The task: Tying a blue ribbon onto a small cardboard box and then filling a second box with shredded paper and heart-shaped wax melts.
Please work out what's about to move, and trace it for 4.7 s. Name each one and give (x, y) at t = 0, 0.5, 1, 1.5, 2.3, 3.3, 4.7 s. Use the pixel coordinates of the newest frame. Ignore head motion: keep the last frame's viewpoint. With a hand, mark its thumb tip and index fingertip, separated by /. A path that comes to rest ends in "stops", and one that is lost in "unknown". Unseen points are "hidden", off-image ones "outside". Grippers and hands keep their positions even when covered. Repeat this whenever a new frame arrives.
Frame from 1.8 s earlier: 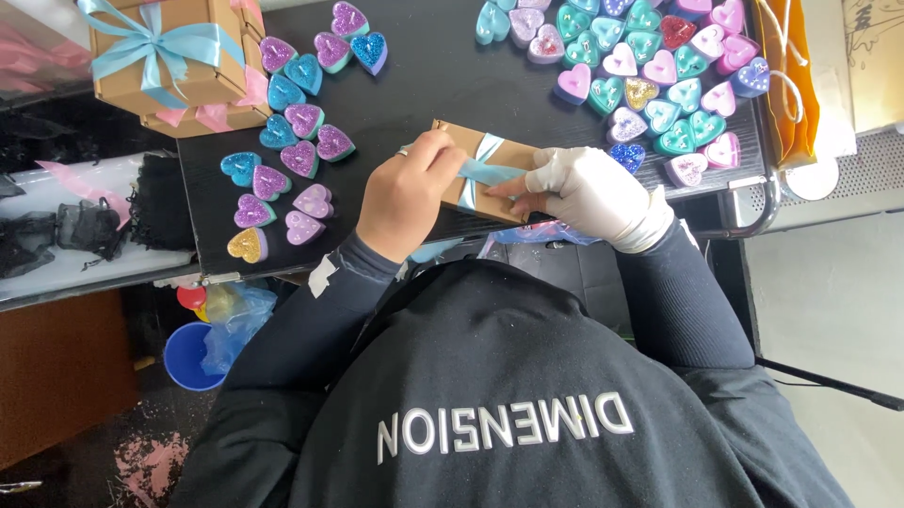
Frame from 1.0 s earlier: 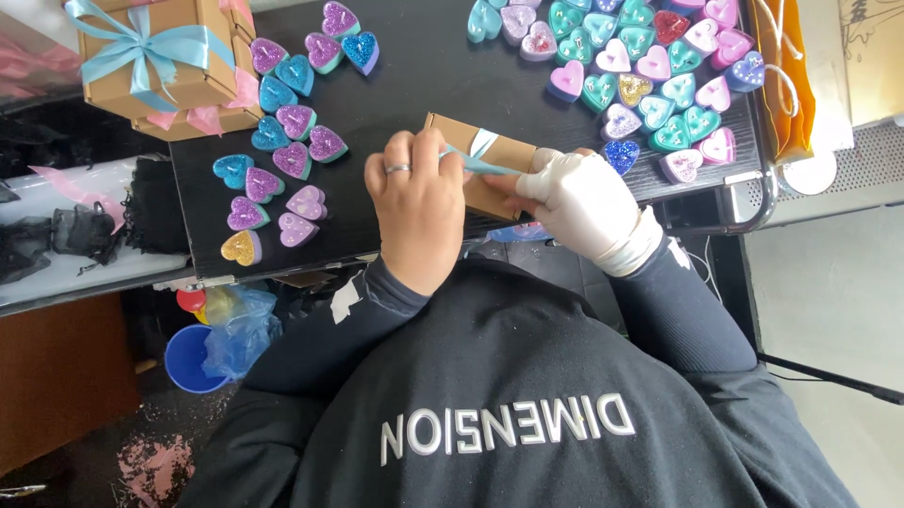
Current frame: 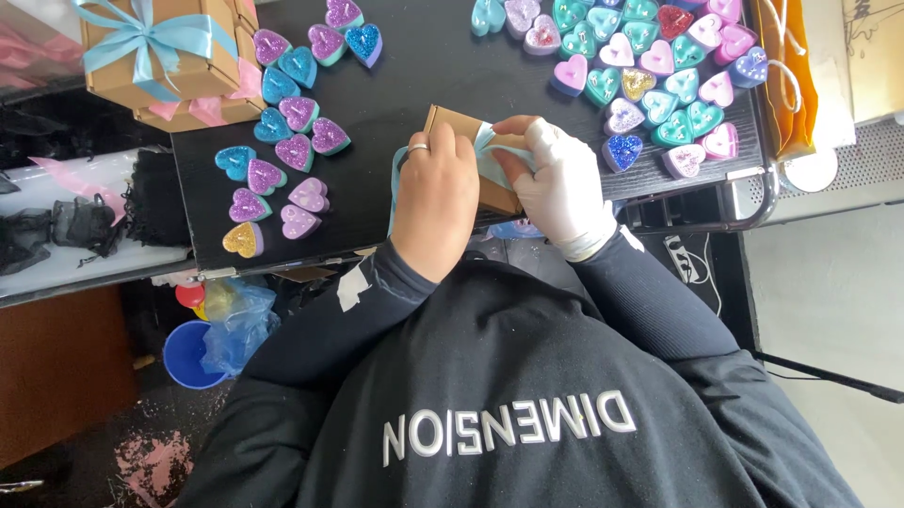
left hand: (456, 167)/(454, 161) (460, 177)/(457, 168) (483, 178)/(461, 171) (474, 181)/(465, 171) (469, 189)/(459, 166) (478, 169)/(462, 163) (490, 175)/(475, 175)
right hand: (498, 159)/(502, 131) (507, 144)/(509, 133) (507, 145)/(508, 135) (498, 164)/(502, 130) (493, 164)/(483, 137) (490, 147)/(483, 138) (481, 200)/(497, 193)

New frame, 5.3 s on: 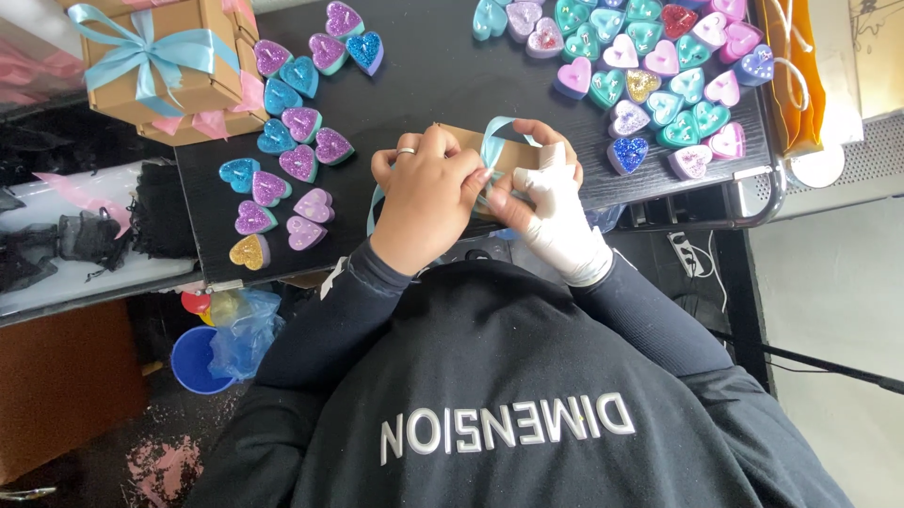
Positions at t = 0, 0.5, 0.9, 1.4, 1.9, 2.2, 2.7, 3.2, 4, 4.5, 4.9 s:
small cardboard box: (489, 168) (494, 172) (486, 169) (454, 157) (454, 158) (450, 155) (459, 156) (458, 156) (455, 164) (473, 173) (466, 178)
light blue satin ribbon: (490, 159) (497, 160) (496, 171) (465, 164) (461, 162) (456, 159) (466, 160) (469, 164) (472, 168) (483, 174) (477, 183)
left hand: (482, 176)/(477, 176) (492, 177)/(480, 178) (488, 172)/(478, 175) (454, 160)/(446, 163) (471, 183)/(426, 131) (471, 185)/(422, 129) (477, 191)/(450, 149) (493, 211)/(492, 207) (506, 216)/(509, 209) (494, 235)/(489, 223) (490, 243)/(486, 233)
right hand: (497, 204)/(498, 200) (501, 205)/(519, 199) (513, 197)/(537, 172) (623, 329)/(610, 306) (491, 136)/(458, 99) (480, 142)/(478, 131) (508, 154)/(513, 115) (477, 152)/(491, 96) (486, 178)/(489, 118) (520, 142)/(510, 113) (523, 147)/(518, 113)

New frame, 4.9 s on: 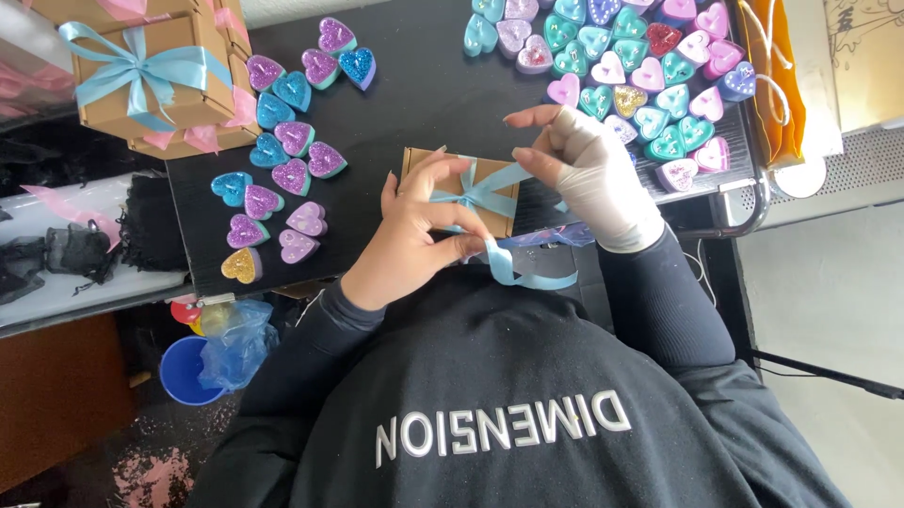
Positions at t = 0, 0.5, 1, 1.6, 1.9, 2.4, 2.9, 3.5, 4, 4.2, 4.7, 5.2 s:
small cardboard box: (460, 190) (468, 193) (492, 184) (503, 177) (503, 194) (492, 200) (483, 199) (481, 196) (481, 200) (484, 200) (481, 202) (478, 194)
light blue satin ribbon: (472, 195) (479, 194) (496, 187) (500, 181) (501, 196) (489, 201) (486, 203) (484, 202) (482, 200) stops
left hand: (485, 254)/(481, 244) (474, 240)/(467, 237) (483, 240)/(480, 232) (484, 176)/(505, 154) (489, 168)/(505, 133) (480, 166)/(493, 134) (478, 168)/(497, 133) (459, 157)/(481, 119) (460, 154)/(483, 131) (459, 155)/(484, 126) (440, 158)/(459, 131) (430, 152)/(428, 154)
right hand: (516, 160)/(511, 127) (529, 136)/(514, 119) (504, 137)/(492, 114) (549, 155)/(582, 105) (526, 223)/(579, 186) (514, 246)/(561, 204) (564, 265)/(563, 238) (559, 240)/(562, 249) (538, 283)/(550, 277) (547, 286)/(560, 283) (550, 283)/(550, 277) (543, 271)/(551, 266)

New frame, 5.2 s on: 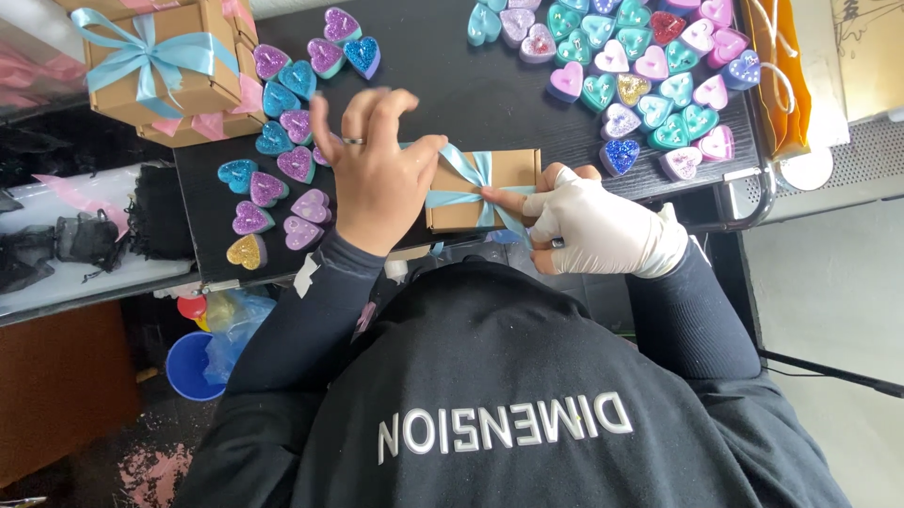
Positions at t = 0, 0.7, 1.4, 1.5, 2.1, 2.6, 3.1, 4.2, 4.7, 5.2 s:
light blue satin ribbon: (483, 192) (489, 185) (492, 190) (490, 190) (499, 199) (503, 200) (503, 195) (498, 194) (502, 190) (508, 187)
left hand: (435, 147)/(434, 149) (479, 159)/(455, 151) (487, 173)/(492, 151) (492, 184)/(493, 150) (485, 180)/(495, 161) (494, 188)/(512, 166) (488, 196)/(459, 105) (480, 185)/(493, 120) (482, 182)/(492, 117) (494, 191)/(454, 108)
right hand: (547, 266)/(555, 262) (546, 261)/(556, 258) (544, 259)/(552, 257) (542, 261)/(549, 257) (544, 260)/(550, 254) (554, 212)/(564, 221) (491, 154)/(497, 140) (512, 203)/(521, 183) (521, 175)/(529, 166) (567, 157)/(577, 134)

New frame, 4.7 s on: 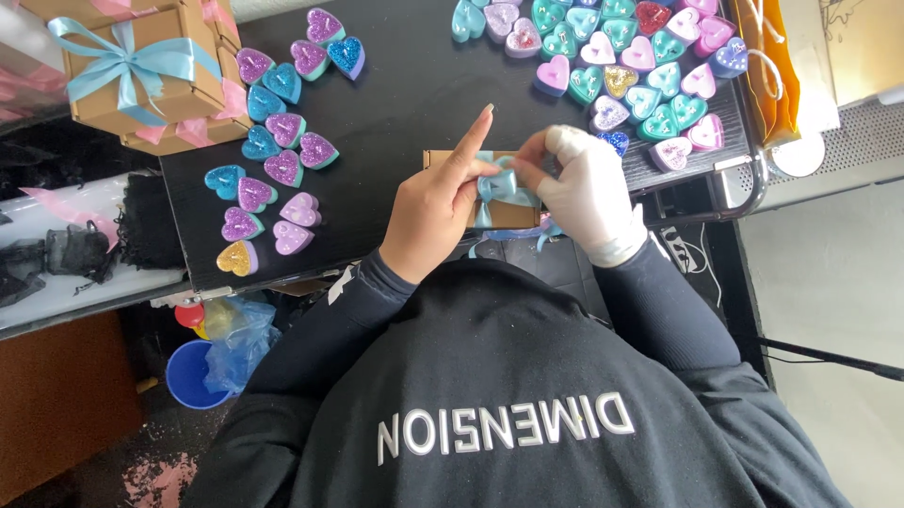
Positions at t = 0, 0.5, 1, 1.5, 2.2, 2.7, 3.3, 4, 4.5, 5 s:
small cardboard box: (483, 189) (490, 186) (499, 197) (498, 199) (501, 200) (500, 198) (494, 192) stops
left hand: (476, 178)/(482, 112) (488, 187)/(444, 104) (498, 199)/(423, 118) (493, 192)/(455, 87) (500, 188)/(493, 96) (494, 186)/(494, 93) (491, 184)/(510, 107) (489, 181)/(491, 100) (487, 174)/(493, 113) (485, 175)/(493, 115)
right hand: (515, 171)/(523, 161) (560, 150)/(570, 127) (500, 132)/(496, 104) (507, 206)/(509, 172) (545, 175)/(558, 125) (508, 211)/(518, 178) (504, 208)/(524, 190) (490, 202)/(513, 174) (495, 204)/(501, 180) (495, 206)/(506, 185)

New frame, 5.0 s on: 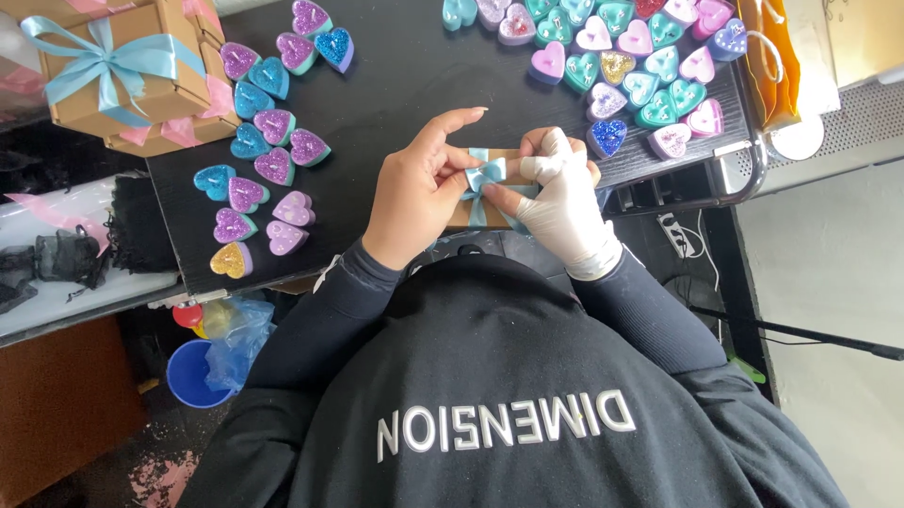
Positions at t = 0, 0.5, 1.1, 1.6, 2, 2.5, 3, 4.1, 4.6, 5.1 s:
small cardboard box: (483, 186) (482, 187) (476, 189) (474, 189) (474, 187) (474, 190) (473, 191) (468, 199) (473, 196) (480, 197)
light blue satin ribbon: (483, 178) (482, 179) (479, 179) (473, 185) (476, 186) (473, 187) (473, 194) (468, 202) (473, 200) (484, 202)
left hand: (473, 172)/(478, 110) (474, 176)/(481, 118) (466, 180)/(471, 105) (462, 182)/(467, 103) (464, 190)/(476, 119) (464, 196)/(474, 134) (464, 202)/(471, 140) (442, 203)/(440, 143) (431, 195)/(435, 149) (434, 201)/(441, 182)
right hand: (484, 203)/(495, 181) (485, 199)/(500, 180) (480, 200)/(496, 171) (474, 200)/(498, 179) (479, 201)/(495, 176) (490, 203)/(496, 174) (491, 216)/(484, 168) (504, 203)/(520, 187) (506, 194)/(521, 178) (503, 217)/(514, 198)

